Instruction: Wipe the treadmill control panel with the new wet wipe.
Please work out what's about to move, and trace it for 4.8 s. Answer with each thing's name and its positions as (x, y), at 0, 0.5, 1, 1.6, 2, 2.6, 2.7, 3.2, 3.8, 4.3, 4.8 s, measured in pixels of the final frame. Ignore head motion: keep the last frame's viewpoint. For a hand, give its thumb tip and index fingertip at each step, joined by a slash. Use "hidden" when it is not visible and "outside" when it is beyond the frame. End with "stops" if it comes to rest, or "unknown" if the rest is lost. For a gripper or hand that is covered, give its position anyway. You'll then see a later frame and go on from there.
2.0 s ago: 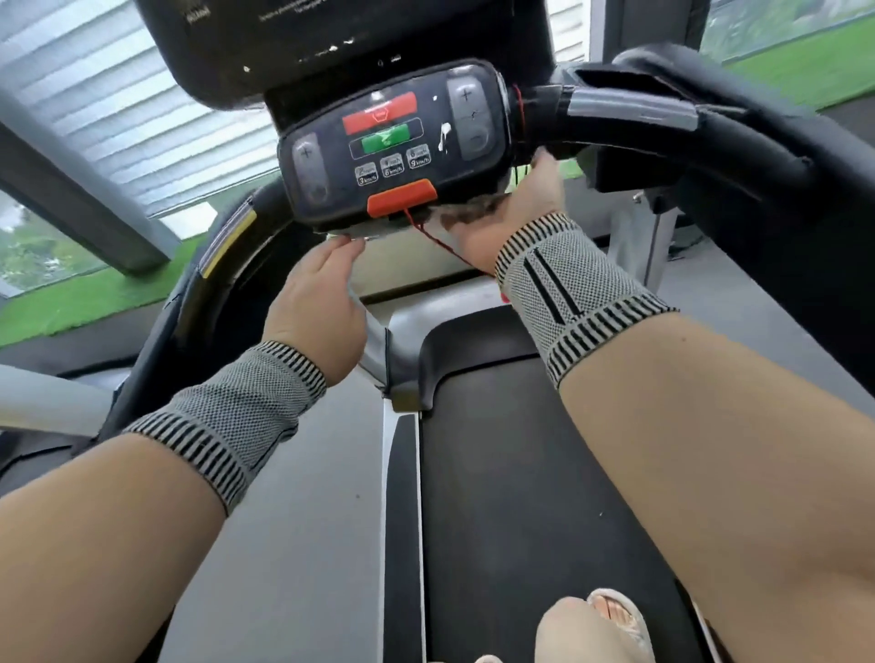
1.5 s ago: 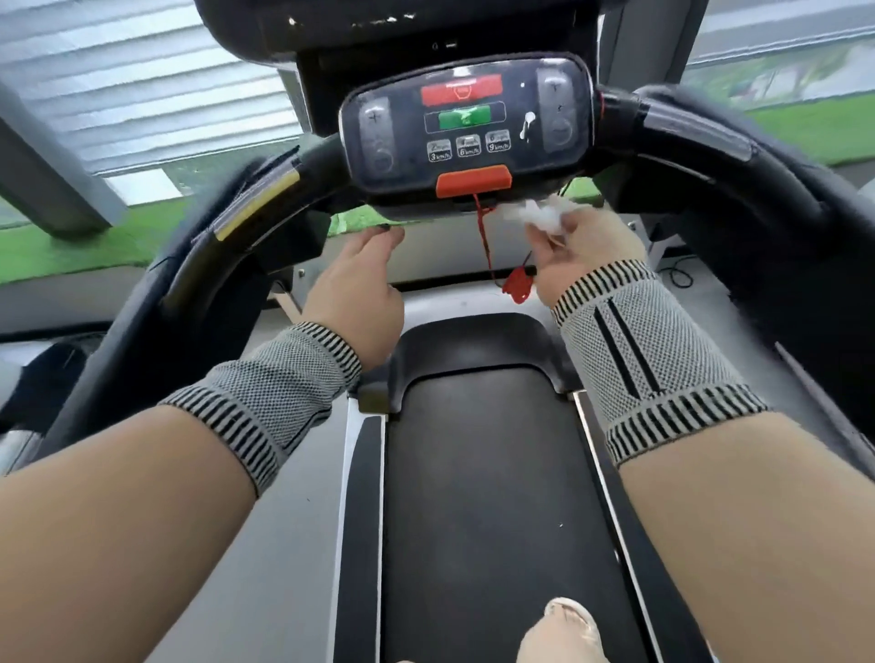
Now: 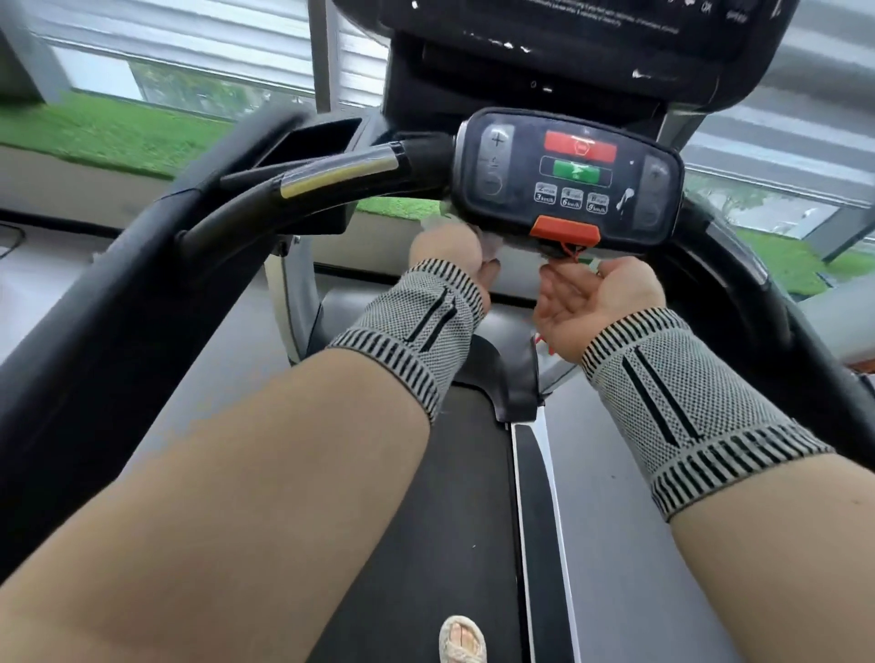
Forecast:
white wet wipe: hidden hidden (498, 239) (466, 130) (602, 118) (533, 45) (525, 37) (558, 106) (618, 126) (563, 139) (520, 185)

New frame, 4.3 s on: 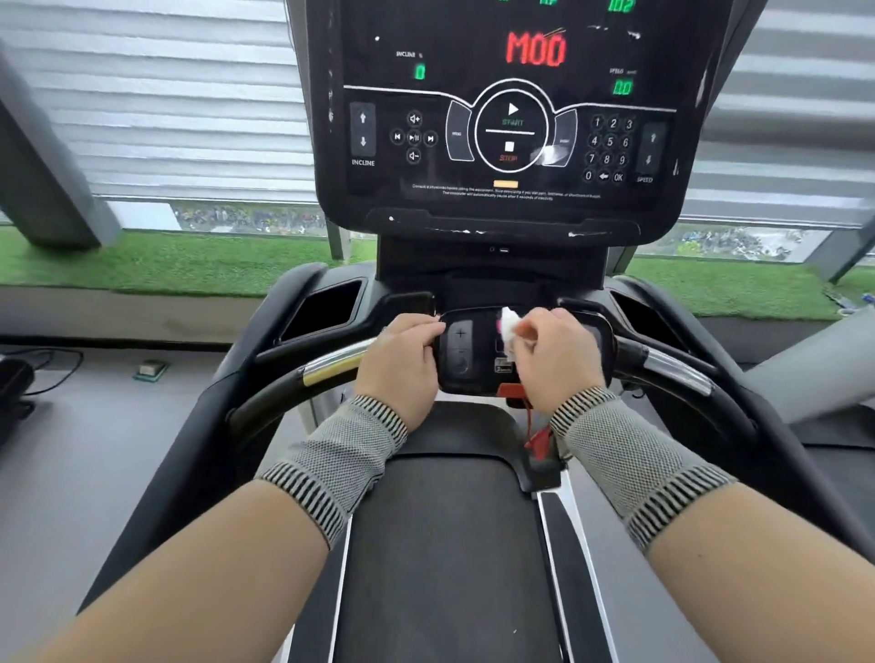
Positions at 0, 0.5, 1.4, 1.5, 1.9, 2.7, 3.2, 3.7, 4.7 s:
white wet wipe: (510, 325) (483, 360) (556, 344) (559, 367) (562, 348) (565, 336) (564, 341) (557, 324) (497, 367)
left hand: (419, 344)/(436, 324) (429, 370)/(433, 320) (541, 390)/(525, 292) (545, 390)/(527, 292) (546, 387)/(527, 292) (547, 386)/(528, 291) (546, 386)/(527, 291) (546, 388)/(528, 291) (460, 409)/(460, 350)
right hand: (517, 326)/(518, 330) (496, 387)/(493, 383) (566, 357)/(563, 358) (566, 384)/(568, 385) (576, 373)/(575, 377) (575, 365)/(576, 368) (572, 360)/(578, 371) (575, 324)/(560, 315) (520, 395)/(513, 393)

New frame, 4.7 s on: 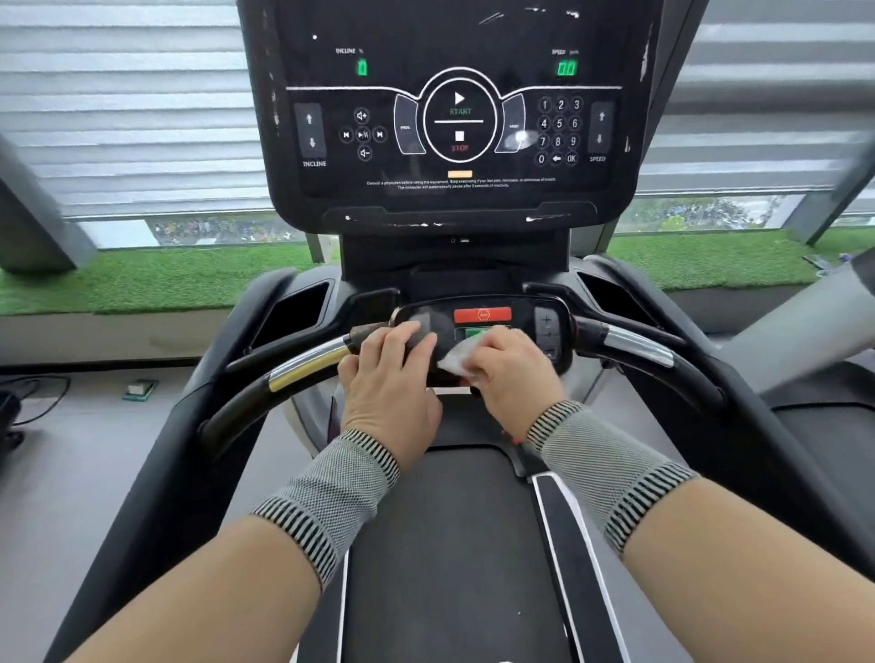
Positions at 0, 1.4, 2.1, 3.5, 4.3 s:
white wet wipe: (459, 357) (520, 336) (509, 357) (539, 347) (407, 301)
left hand: (426, 401)/(421, 343) (436, 383)/(439, 354) (523, 361)/(483, 275) (513, 367)/(482, 277) (374, 346)/(360, 289)
right hand: (485, 383)/(477, 381) (536, 343)/(532, 341) (533, 368)/(528, 370) (544, 359)/(537, 356) (418, 293)/(410, 290)

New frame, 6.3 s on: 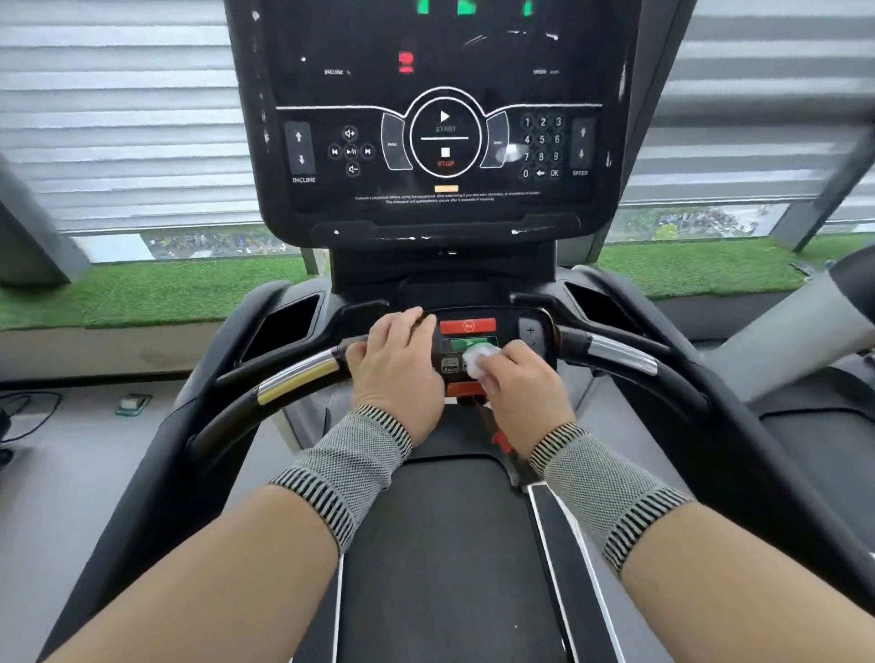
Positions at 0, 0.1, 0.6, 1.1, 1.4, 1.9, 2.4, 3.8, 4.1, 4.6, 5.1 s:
white wet wipe: (477, 358) (523, 354) (437, 317) (551, 302) (460, 296) (378, 376) (548, 356) (504, 192) (478, 190) (387, 208) (320, 224)
left hand: (429, 359)/(425, 302) (443, 357)/(441, 301) (417, 343)/(416, 287) (390, 345)/(390, 284) (361, 347)/(361, 287) (350, 357)/(352, 298) (397, 363)/(420, 305) (496, 178)/(492, 190) (467, 184)/(466, 191) (327, 208)/(347, 204) (290, 250)/(302, 228)
right hand: (485, 380)/(484, 378) (531, 367)/(530, 368) (444, 334)/(441, 331) (560, 310)/(556, 304) (479, 285)/(474, 292) (401, 402)/(386, 389) (556, 364)/(557, 359) (495, 178)/(488, 149) (483, 189)/(485, 177) (405, 214)/(390, 207) (333, 213)/(308, 211)

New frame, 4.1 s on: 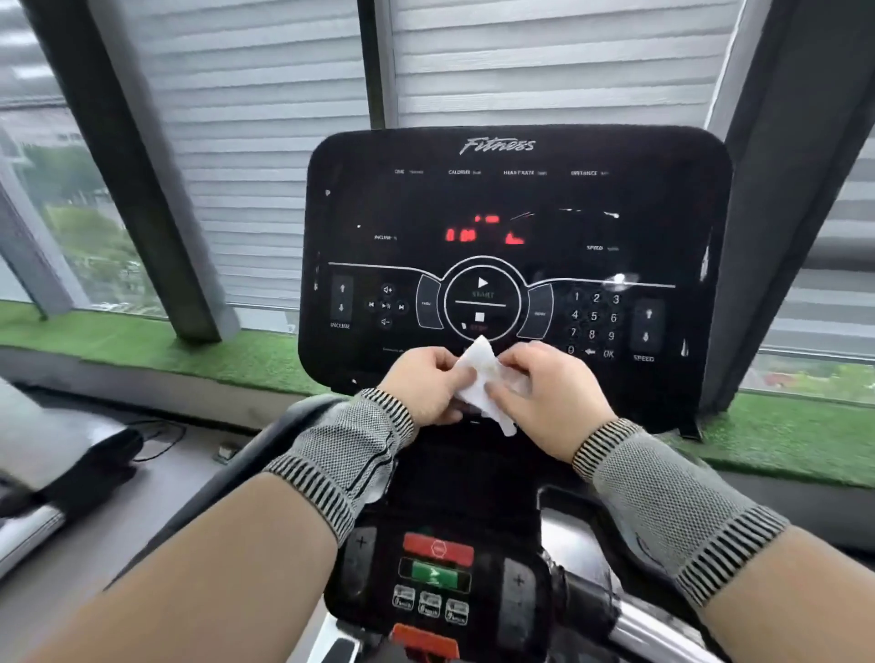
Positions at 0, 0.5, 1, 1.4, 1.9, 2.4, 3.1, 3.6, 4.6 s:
white wet wipe: (484, 379) (394, 374) (339, 372) (344, 376) (350, 382) (332, 387) (343, 393) (355, 397) (361, 393)
left hand: (473, 369)/(471, 377) (340, 363)/(358, 362) (311, 389)/(330, 368) (305, 386)/(324, 367) (323, 385)/(347, 370) (317, 389)/(348, 370) stops
right hand: (486, 380)/(495, 364) (411, 383)/(397, 374) (351, 364)/(334, 356) (320, 387)/(324, 391) (379, 397)/(358, 383) (350, 384)/(354, 389) (361, 389)/(366, 393) (366, 393)/(373, 397) (381, 409)/(368, 407)

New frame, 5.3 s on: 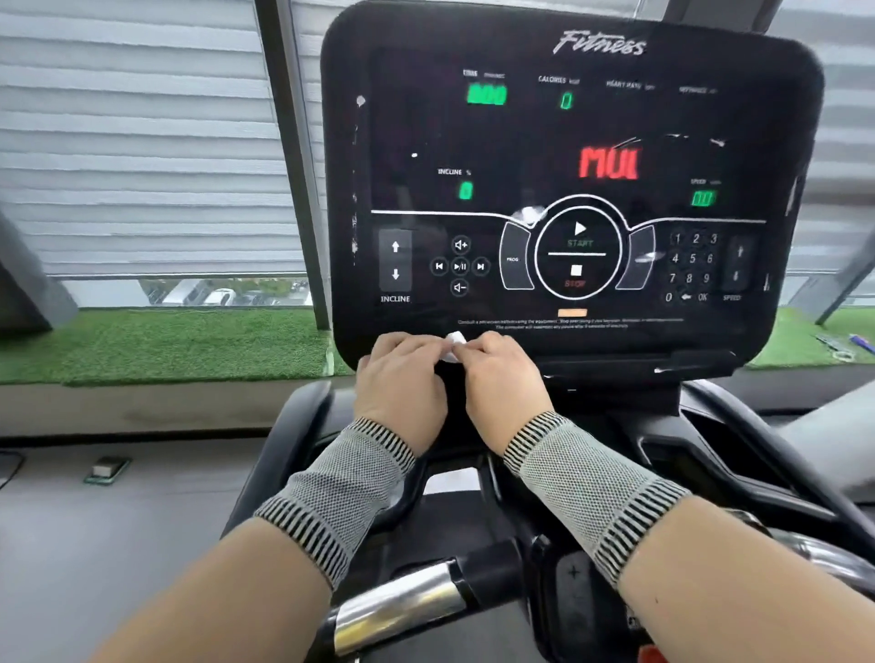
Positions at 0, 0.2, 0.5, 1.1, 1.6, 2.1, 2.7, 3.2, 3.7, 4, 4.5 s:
white wet wipe: (454, 346) (498, 353) (476, 350) (545, 355) (537, 355) (514, 357) (544, 382) (545, 382) (541, 379) (506, 357) (569, 357)
left hand: (427, 367)/(449, 334) (430, 372)/(456, 334) (433, 373)/(455, 330) (453, 378)/(469, 321) (448, 376)/(468, 322) (447, 373)/(467, 322) (466, 377)/(486, 326) (463, 377)/(485, 327) (460, 380)/(485, 328) (467, 371)/(485, 323) (458, 382)/(479, 318)
right hand: (466, 367)/(449, 336) (518, 373)/(502, 355) (491, 362)/(479, 358) (557, 367)/(554, 363) (541, 363)/(541, 360) (523, 369)/(520, 359) (554, 374)/(553, 378) (554, 362)/(557, 377) (545, 363)/(551, 377) (517, 361)/(516, 358) (580, 363)/(570, 354)

